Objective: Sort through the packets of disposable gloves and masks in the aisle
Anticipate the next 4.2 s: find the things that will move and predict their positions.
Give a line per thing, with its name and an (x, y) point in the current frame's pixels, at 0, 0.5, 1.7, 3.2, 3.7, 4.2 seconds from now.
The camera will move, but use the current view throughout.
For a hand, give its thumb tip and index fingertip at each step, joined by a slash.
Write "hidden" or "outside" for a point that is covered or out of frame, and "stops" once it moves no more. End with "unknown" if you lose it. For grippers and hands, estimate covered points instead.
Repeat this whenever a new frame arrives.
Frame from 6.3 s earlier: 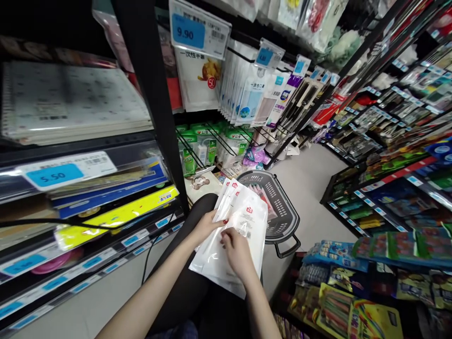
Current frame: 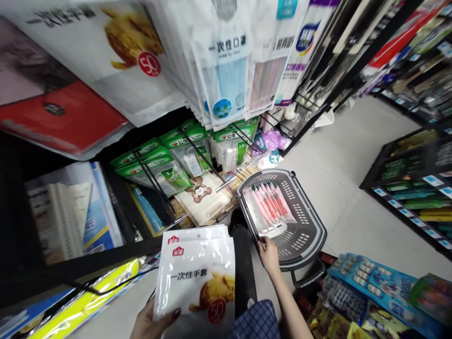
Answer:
stack of white disposable glove packets: (196, 292) (188, 316) hidden hidden hidden hidden
left hand: (177, 303)/(172, 292) (169, 330)/(172, 293) unknown
right hand: (260, 241)/(258, 241) (213, 329)/(216, 307) unknown

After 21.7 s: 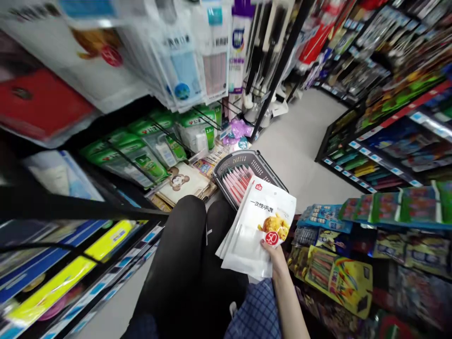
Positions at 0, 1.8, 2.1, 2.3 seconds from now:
stack of white disposable glove packets: (258, 227) (256, 246) (269, 252) (280, 253)

